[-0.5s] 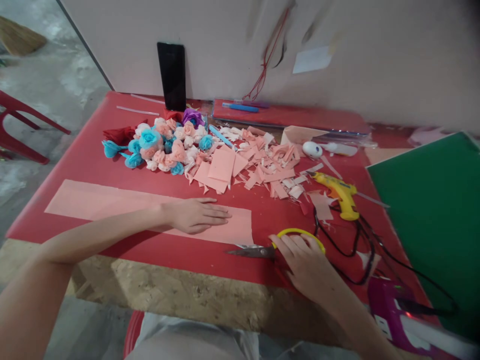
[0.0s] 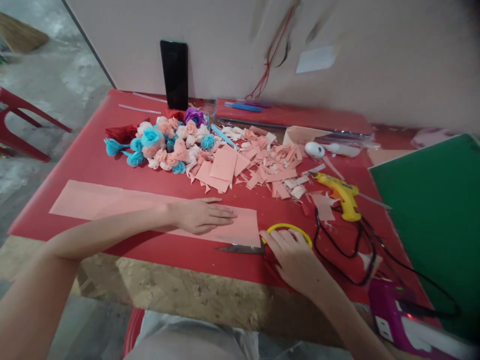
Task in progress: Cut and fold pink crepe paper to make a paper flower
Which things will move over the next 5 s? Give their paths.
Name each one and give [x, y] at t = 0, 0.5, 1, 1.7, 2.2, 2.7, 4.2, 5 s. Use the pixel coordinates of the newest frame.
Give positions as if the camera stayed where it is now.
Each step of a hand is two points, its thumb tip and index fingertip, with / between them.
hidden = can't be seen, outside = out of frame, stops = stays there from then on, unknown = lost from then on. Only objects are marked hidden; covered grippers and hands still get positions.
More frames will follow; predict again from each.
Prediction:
long pink crepe paper strip: [154, 205] [156, 205] [159, 205] [166, 205] [168, 208] [173, 210] stops
left hand: [215, 225]/[234, 223] [216, 227]/[235, 224] [221, 226]/[240, 224] [228, 228]/[245, 224] [215, 221]/[234, 225] [209, 226]/[227, 224] [213, 237]/[231, 231] [214, 232]/[232, 232]
right hand: [274, 252]/[261, 234] [276, 250]/[263, 239] [282, 255]/[269, 237] [277, 248]/[264, 231] [280, 248]/[261, 235] [286, 257]/[270, 231] [274, 251]/[256, 221] [276, 255]/[263, 234]

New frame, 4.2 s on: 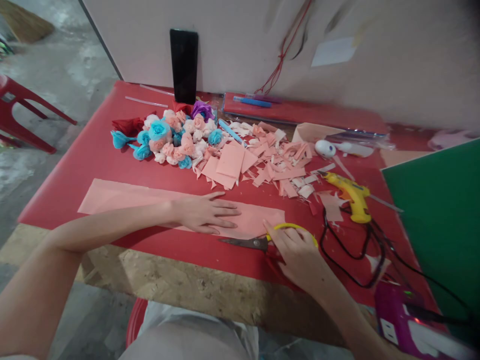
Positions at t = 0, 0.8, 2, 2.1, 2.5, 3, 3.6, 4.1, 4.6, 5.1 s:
long pink crepe paper strip: [181, 206] [181, 207] [189, 208] [189, 209] [189, 209] [189, 209] [189, 209] [194, 212] [197, 213] [198, 214]
left hand: [218, 233]/[236, 228] [218, 228]/[237, 229] [226, 228]/[243, 226] [226, 228]/[243, 225] [227, 230]/[244, 225] [228, 233]/[244, 224] [228, 225]/[245, 221] [208, 225]/[227, 220] stops
right hand: [278, 249]/[262, 218] [281, 253]/[268, 232] [279, 254]/[266, 226] [281, 254]/[267, 226] [279, 251]/[264, 222] [279, 250]/[261, 222] [281, 247]/[262, 226] [281, 254]/[266, 228] [271, 248]/[255, 222] [279, 249]/[258, 226]

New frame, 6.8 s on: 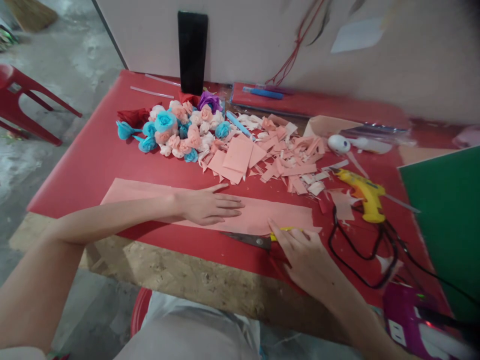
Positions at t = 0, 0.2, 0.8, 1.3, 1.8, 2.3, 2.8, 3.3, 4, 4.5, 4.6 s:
yellow and red handled scissors: [270, 243] [270, 243] [268, 244] [266, 243] [269, 246] [260, 240] [260, 242] [264, 244] [273, 245] [270, 243] [266, 243]
long pink crepe paper strip: [209, 209] [219, 210] [221, 211] [221, 211] [222, 213] [222, 213] [223, 213] [231, 213] stops
left hand: [223, 219]/[241, 216] [232, 223]/[248, 220] [218, 223]/[237, 221] [218, 223]/[238, 221] [218, 222]/[237, 220] [219, 222]/[238, 220] [220, 222]/[240, 220] [207, 221]/[226, 218] stops
right hand: [284, 247]/[269, 222] [284, 249]/[270, 222] [280, 248]/[265, 222] [279, 247]/[263, 218] [283, 252]/[268, 224] [272, 246]/[257, 216] [274, 243]/[255, 219] [275, 249]/[263, 223] [287, 253]/[275, 221] [282, 251]/[272, 219] [278, 248]/[270, 216]

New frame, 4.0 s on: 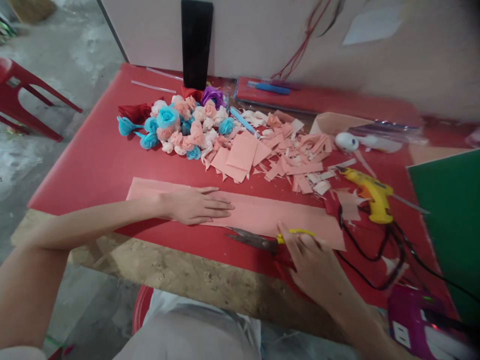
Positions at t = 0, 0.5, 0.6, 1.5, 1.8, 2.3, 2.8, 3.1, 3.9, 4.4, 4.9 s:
yellow and red handled scissors: [277, 245] [274, 243] [270, 242] [256, 238] [259, 240] [262, 243] [277, 244] [262, 241] [250, 241] [253, 255] [263, 254]
left hand: [211, 219]/[230, 215] [211, 219]/[230, 216] [212, 219]/[230, 216] [212, 219]/[231, 218] [212, 220]/[232, 218] [211, 221]/[233, 217] [211, 220]/[232, 215] [212, 220]/[233, 216] [212, 219]/[233, 215] [209, 219]/[234, 214] [201, 211]/[222, 207]
right hand: [291, 252]/[279, 220] [286, 250]/[277, 218] [281, 248]/[274, 216] [272, 239]/[254, 211] [271, 245]/[259, 218] [276, 250]/[264, 215] [290, 252]/[281, 217] [275, 247]/[265, 215] [264, 242]/[247, 228] [264, 260]/[254, 239] [282, 264]/[265, 241]

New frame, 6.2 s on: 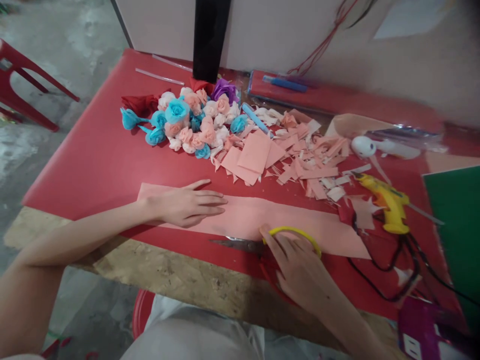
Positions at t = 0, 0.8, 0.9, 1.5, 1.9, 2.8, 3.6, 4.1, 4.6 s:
yellow and red handled scissors: [263, 247] [251, 243] [251, 243] [264, 248] [269, 250] [261, 244] [264, 242] [256, 239] [250, 237]
long pink crepe paper strip: [247, 217] [246, 216] [246, 216] [253, 218] [257, 216] [253, 213] [255, 210] [251, 209] [250, 209]
right hand: [283, 257]/[261, 231] [268, 245]/[253, 231] [268, 244]/[253, 232] [282, 249]/[267, 240] [282, 251]/[272, 236] [275, 241]/[264, 237] [277, 246]/[265, 233] [272, 244]/[258, 230] [264, 238]/[251, 229]

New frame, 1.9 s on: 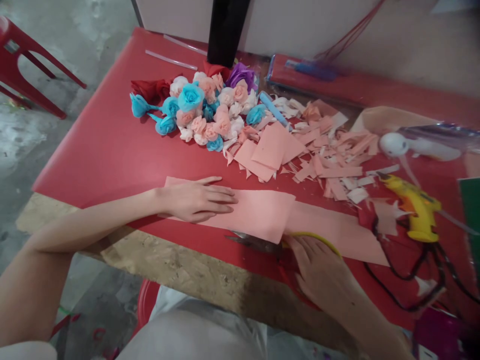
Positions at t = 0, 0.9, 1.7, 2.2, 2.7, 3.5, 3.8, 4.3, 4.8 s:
yellow and red handled scissors: [281, 250] [272, 243] [275, 241] [266, 238] [260, 235] [261, 238] [259, 236] [249, 235] [250, 236]
long pink crepe paper strip: [271, 215] [266, 211] [269, 209] [265, 207] stops
right hand: [295, 252]/[284, 236] [288, 241]/[276, 236] [290, 247]/[277, 232] [284, 244]/[270, 228] [276, 237]/[262, 228] [278, 243]/[264, 228] [273, 240]/[263, 226] [263, 240]/[251, 227] [263, 235]/[252, 229]

